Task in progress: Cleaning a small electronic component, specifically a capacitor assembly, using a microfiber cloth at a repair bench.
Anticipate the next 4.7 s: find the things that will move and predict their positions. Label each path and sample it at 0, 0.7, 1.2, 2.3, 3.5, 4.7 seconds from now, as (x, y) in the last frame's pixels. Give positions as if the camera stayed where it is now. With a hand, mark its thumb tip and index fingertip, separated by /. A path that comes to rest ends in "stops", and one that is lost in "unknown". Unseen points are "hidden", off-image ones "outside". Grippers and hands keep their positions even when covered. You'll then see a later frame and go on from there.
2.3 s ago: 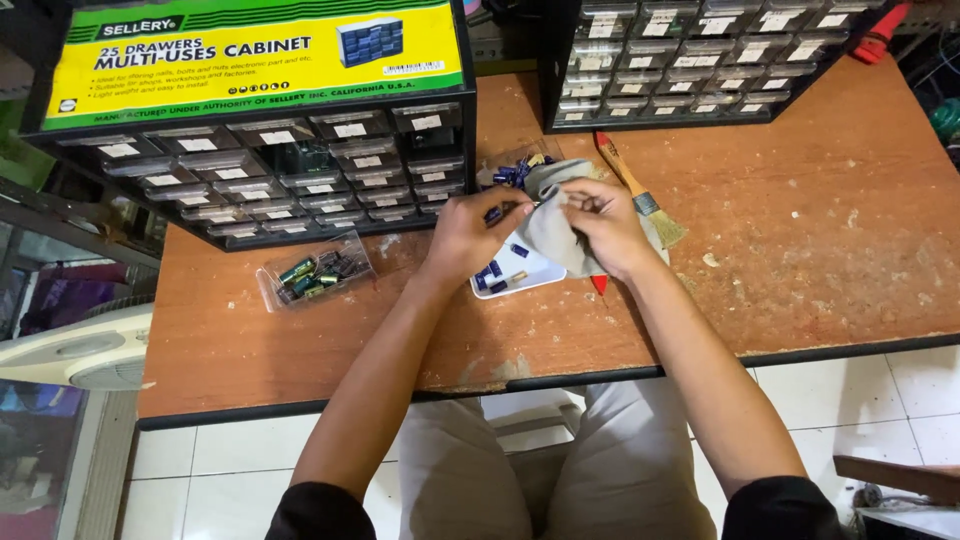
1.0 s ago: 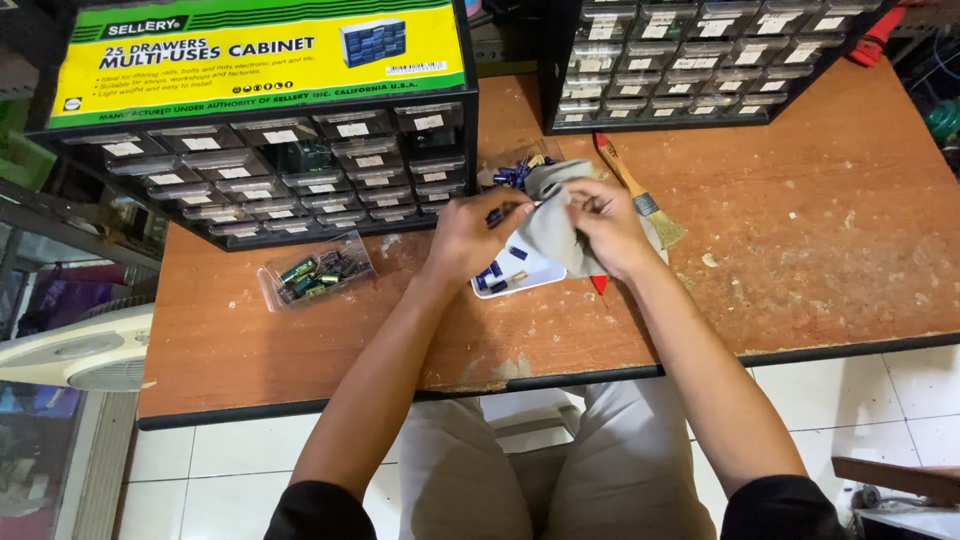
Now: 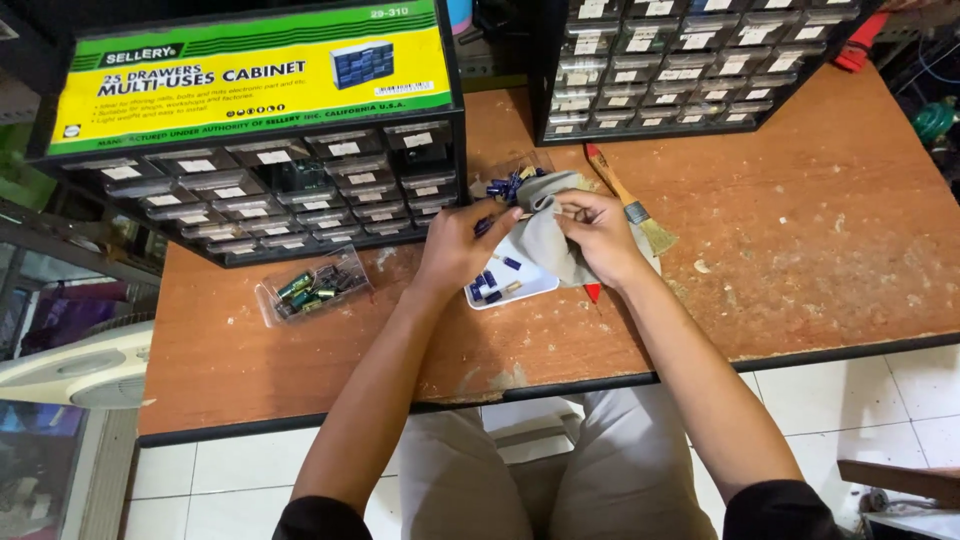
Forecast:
right hand: (547, 218)/(542, 201) (547, 217)/(545, 199) (550, 221)/(549, 214) (554, 216)/(550, 202) (540, 195)/(534, 181) (522, 225)/(517, 211)

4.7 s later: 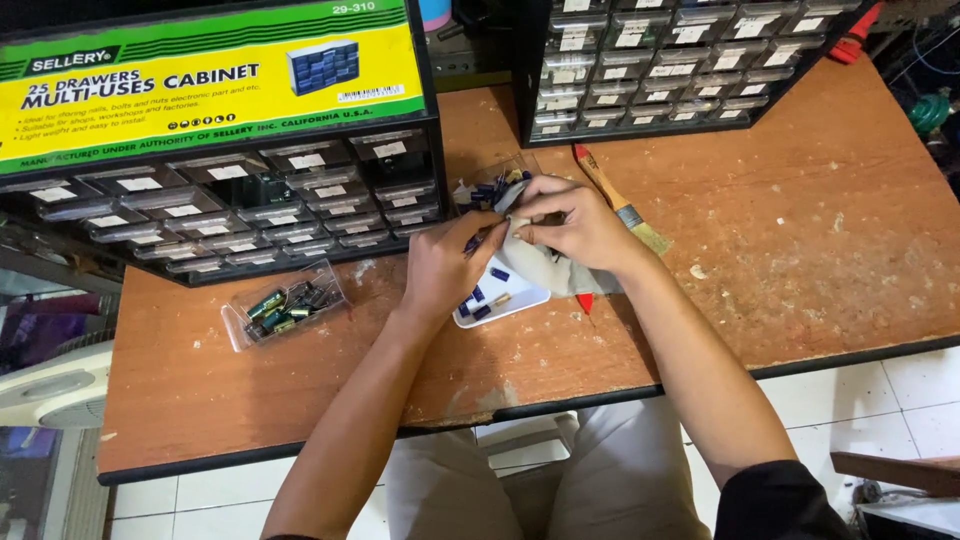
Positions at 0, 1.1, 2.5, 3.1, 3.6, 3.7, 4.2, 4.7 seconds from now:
grey microfiber cloth: (543, 261) (534, 239) (540, 241) (536, 237) stops
left hand: (504, 223)/(498, 221) (510, 231)/(498, 220) (515, 223)/(507, 206) (515, 224)/(502, 204) (515, 225)/(508, 203) (517, 225)/(513, 200) (515, 233)/(505, 213) (507, 215)/(499, 203)
right hand: (510, 235)/(505, 221) (529, 208)/(526, 168) (520, 220)/(510, 208) (520, 218)/(515, 208) (524, 219)/(509, 210) (524, 223)/(508, 212) (523, 225)/(507, 211) (522, 207)/(516, 188)

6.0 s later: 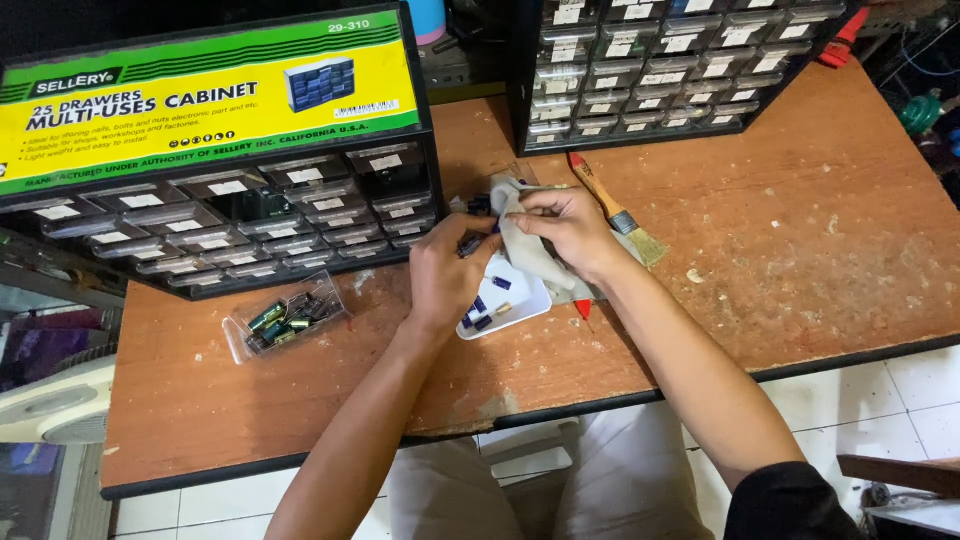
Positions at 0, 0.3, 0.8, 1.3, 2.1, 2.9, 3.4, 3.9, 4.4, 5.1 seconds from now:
grey microfiber cloth: (530, 246) (539, 242) (552, 241) (552, 226) (584, 225) (592, 251) (580, 246) (585, 236) (555, 253) (561, 238)
small blue capacitor: (495, 228) (500, 219) (499, 220) hidden hidden hidden hidden (517, 227) (512, 216) (530, 240)
left hand: (501, 233)/(492, 217) (503, 227)/(494, 215) (499, 224)/(495, 220) (462, 227)/(476, 244) (499, 244)/(493, 244) (498, 242)/(492, 244) (489, 245)/(503, 230) (510, 239)/(507, 227) (511, 233)/(509, 228) (529, 249)/(522, 249)
right hand: (507, 219)/(508, 211) (511, 213)/(512, 208) (530, 208)/(531, 201) (546, 184)/(543, 174) (607, 171)/(610, 160) (533, 232)/(526, 218) (561, 191)/(550, 160) (593, 186)/(588, 171) (519, 243)/(517, 209) (546, 164)/(561, 210)

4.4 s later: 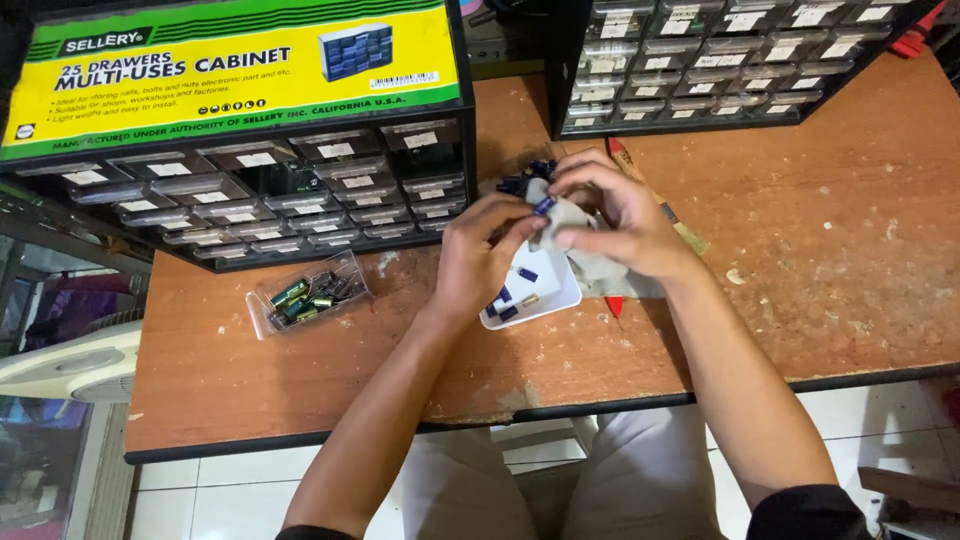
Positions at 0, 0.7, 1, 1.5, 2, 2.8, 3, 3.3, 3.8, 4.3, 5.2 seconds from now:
grey microfiber cloth: (588, 247) (594, 231) (597, 224) (575, 235) (567, 243) (569, 242) (572, 236) (564, 236) (564, 236) (558, 233) (569, 228)
small blue capacitor: (545, 206) (563, 233) (564, 227) (551, 216) (547, 215) (548, 212) (553, 220) (541, 222) (539, 217) stops
left hand: (542, 224)/(540, 218) (562, 242)/(554, 241) (561, 245)/(552, 245) (550, 240)/(537, 247) (539, 225)/(536, 232) (535, 218)/(541, 236) (537, 221)/(540, 244) (535, 225)/(535, 238) (531, 219)/(532, 228) (527, 211)/(532, 222) (531, 214)/(531, 207)
right hand: (551, 235)/(550, 198) (584, 153)/(596, 201) (592, 165)/(588, 166) (581, 184)/(565, 188) (557, 218)/(554, 198) (568, 209)/(558, 192) (584, 200)/(564, 173) (568, 223)/(554, 170) (563, 216)/(557, 202) (555, 216)/(558, 198) (566, 206)/(565, 199)

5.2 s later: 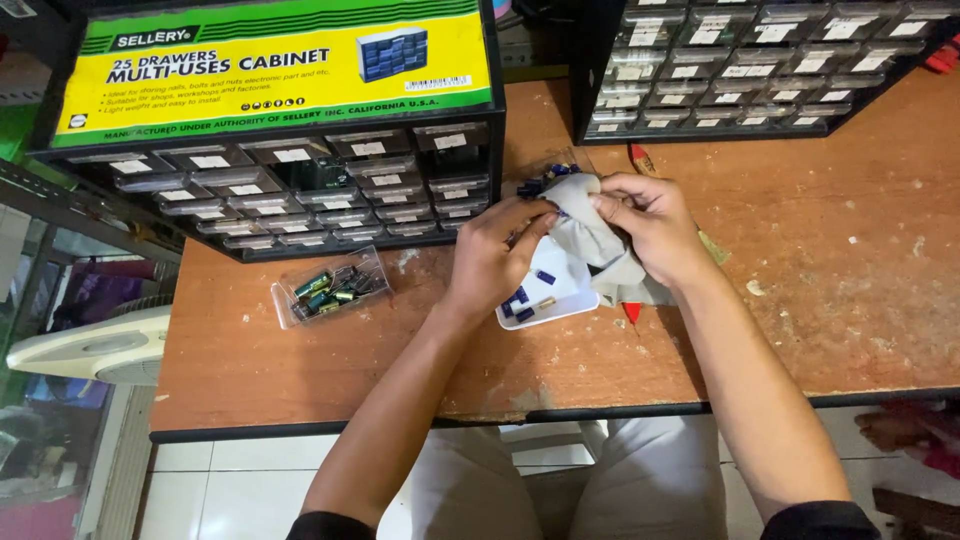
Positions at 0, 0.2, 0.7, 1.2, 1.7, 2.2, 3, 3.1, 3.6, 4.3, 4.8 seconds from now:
left hand: (553, 217)/(553, 210) (552, 218)/(552, 211) (554, 221)/(553, 217) (552, 218)/(550, 213) (554, 220)/(552, 212) (548, 222)/(548, 207) (551, 218)/(546, 210) (548, 219)/(545, 209) (547, 225)/(543, 216) (544, 221)/(534, 219) (538, 213)/(529, 214)
right hand: (588, 211)/(587, 204) (576, 221)/(579, 211) (579, 226)/(583, 215) (577, 211)/(579, 200) (577, 220)/(578, 208) (579, 219)/(578, 209) (575, 220)/(581, 212) (574, 222)/(578, 214) (573, 227)/(570, 211) (582, 225)/(582, 214) (569, 225)/(563, 213)

